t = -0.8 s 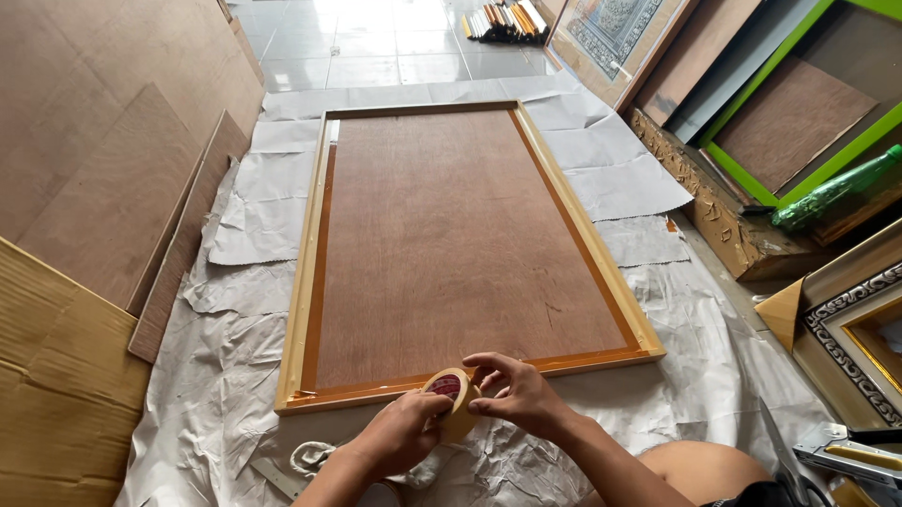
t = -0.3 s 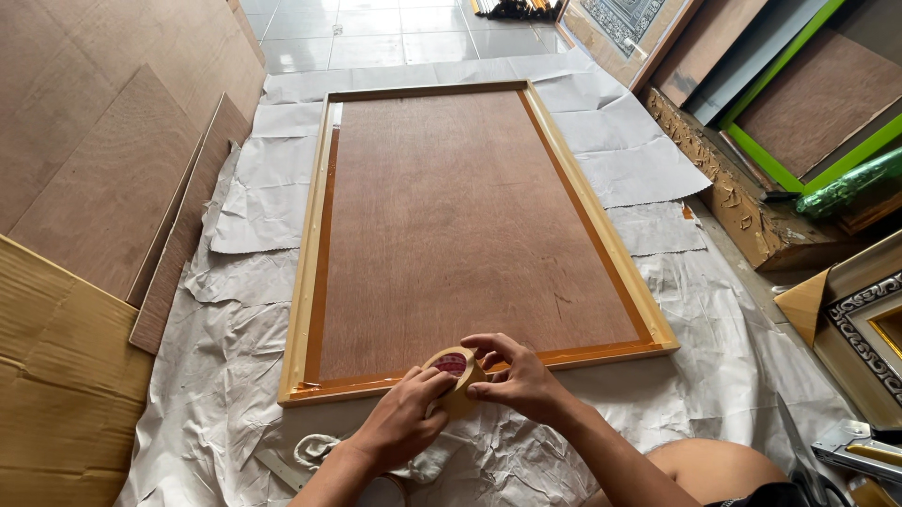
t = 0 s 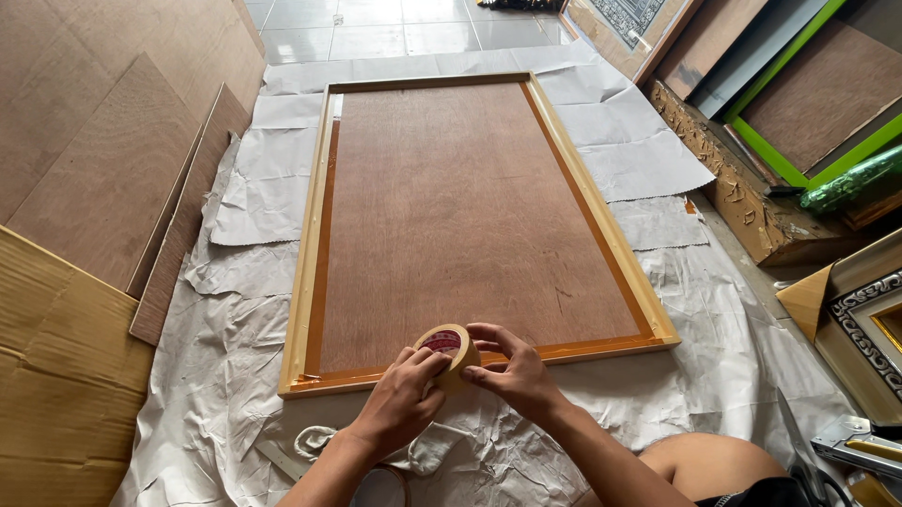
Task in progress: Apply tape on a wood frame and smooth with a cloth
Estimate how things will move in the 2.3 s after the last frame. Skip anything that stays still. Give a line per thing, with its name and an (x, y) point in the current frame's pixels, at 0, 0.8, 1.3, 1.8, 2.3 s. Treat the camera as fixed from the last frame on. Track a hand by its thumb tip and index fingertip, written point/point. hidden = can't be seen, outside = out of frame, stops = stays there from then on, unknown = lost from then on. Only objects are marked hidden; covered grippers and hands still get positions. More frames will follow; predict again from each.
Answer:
beige masking tape roll: (445, 352) (440, 342) (442, 345) (435, 335) (395, 314)
left hand: (436, 389)/(453, 372) (432, 385)/(449, 364) (428, 389)/(451, 367) (422, 372)/(442, 353) (403, 348)/(406, 325)
right hand: (460, 372)/(466, 330) (457, 376)/(461, 323) (461, 380)/(466, 321) (466, 350)/(475, 294) (536, 295)/(552, 273)

